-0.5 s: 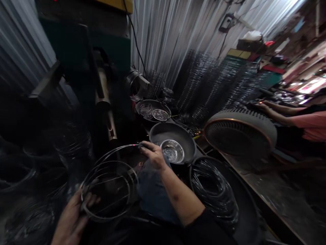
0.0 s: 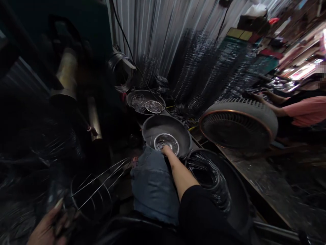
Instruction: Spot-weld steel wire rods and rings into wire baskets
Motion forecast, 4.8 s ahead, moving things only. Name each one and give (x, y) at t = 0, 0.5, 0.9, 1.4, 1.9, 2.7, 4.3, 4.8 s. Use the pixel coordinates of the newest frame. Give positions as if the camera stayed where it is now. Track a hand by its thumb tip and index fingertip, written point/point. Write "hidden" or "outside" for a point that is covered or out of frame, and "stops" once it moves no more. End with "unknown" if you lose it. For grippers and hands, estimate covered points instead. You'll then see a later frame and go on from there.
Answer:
round steel wire basket: (87, 188) (88, 179) (74, 181) (65, 177) (66, 165) (61, 157) hidden hidden
short steel wire rod: hidden (158, 151) (150, 155) (92, 156) (91, 144) (88, 137) hidden hidden
right hand: (160, 147)/(162, 148) (155, 150)/(155, 145) (147, 156)/(149, 158) (92, 159)/(98, 159) (89, 146)/(97, 147) (87, 139)/(91, 139) (154, 142)/(154, 143) (167, 148)/(168, 148)

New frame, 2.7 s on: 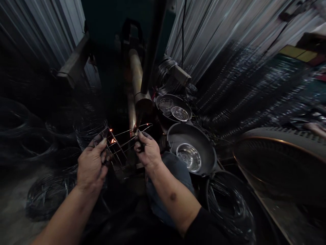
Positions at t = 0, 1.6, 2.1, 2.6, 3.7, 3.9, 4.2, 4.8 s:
round steel wire basket: (116, 145) hidden hidden (119, 166) (112, 168) (112, 167) (115, 159) (112, 146)
short steel wire rod: hidden hidden hidden (198, 162) (138, 150) (138, 149) (139, 141) (138, 131)
right hand: (137, 134)/(139, 134) (181, 149)/(181, 150) (189, 158)/(191, 159) (195, 160)/(196, 159) (138, 152)/(141, 154) (138, 151)/(141, 153) (139, 142)/(142, 145) (137, 131)/(141, 134)

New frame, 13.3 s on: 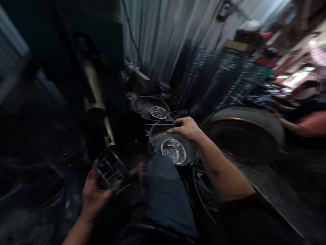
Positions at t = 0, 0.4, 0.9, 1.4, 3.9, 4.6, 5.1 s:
round steel wire basket: (111, 170) (107, 162) (102, 157) (99, 155) (95, 153) (94, 149) (95, 148)
long curved wire loop: (163, 129) (127, 139) (121, 133) (119, 135) (124, 135) (119, 132) (119, 131)
left hand: (115, 180)/(95, 161) (112, 169)/(93, 152) (107, 165)/(87, 148) (106, 164)/(86, 146) (105, 160)/(85, 143) unknown
right hand: (167, 131)/(170, 128) (134, 136)/(138, 134) (127, 132)/(133, 128) (122, 133)/(129, 129) (140, 126)/(145, 126) (127, 129)/(132, 128) (126, 128)/(131, 128)

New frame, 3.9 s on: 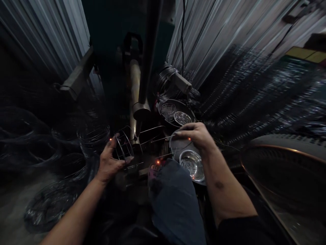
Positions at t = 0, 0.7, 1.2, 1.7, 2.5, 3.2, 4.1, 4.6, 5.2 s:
long curved wire loop: (155, 136) (149, 131) (149, 130) (149, 130) (148, 129) (147, 132) (147, 130) stops
right hand: (176, 131)/(178, 132) (158, 131)/(162, 131) (157, 130)/(161, 130) (157, 130)/(161, 129) (157, 128)/(160, 127) (154, 131)/(157, 130) (154, 129)/(157, 128) stops

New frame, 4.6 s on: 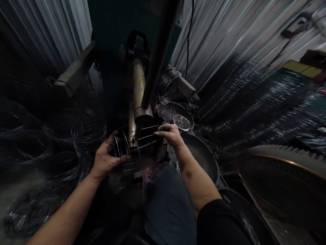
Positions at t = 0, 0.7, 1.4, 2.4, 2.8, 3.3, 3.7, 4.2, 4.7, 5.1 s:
round steel wire basket: (126, 146) (126, 146) (120, 178) (113, 201) (116, 202) (118, 189) (124, 172) (127, 160) (126, 153) (127, 150)
long curved wire loop: (147, 133) (148, 132) (142, 157) (146, 165) (144, 164) (150, 164) (150, 154) (150, 141) (149, 134) (149, 132)
left hand: (130, 155)/(116, 132) (130, 154)/(117, 133) (123, 188)/(109, 167) (116, 209)/(104, 181) (118, 208)/(105, 186) (121, 204)/(105, 176) (124, 188)/(112, 164) (128, 176)/(115, 153) (129, 168)/(115, 146) (129, 165)/(117, 144)
right hand: (155, 133)/(157, 133) (155, 132)/(158, 132) (152, 180)/(152, 173) (130, 191)/(129, 187) (137, 176)/(138, 171) (144, 169)/(145, 165) (149, 151)/(153, 150) (145, 137)/(149, 140) (144, 130)/(147, 134) (145, 127)/(148, 132)

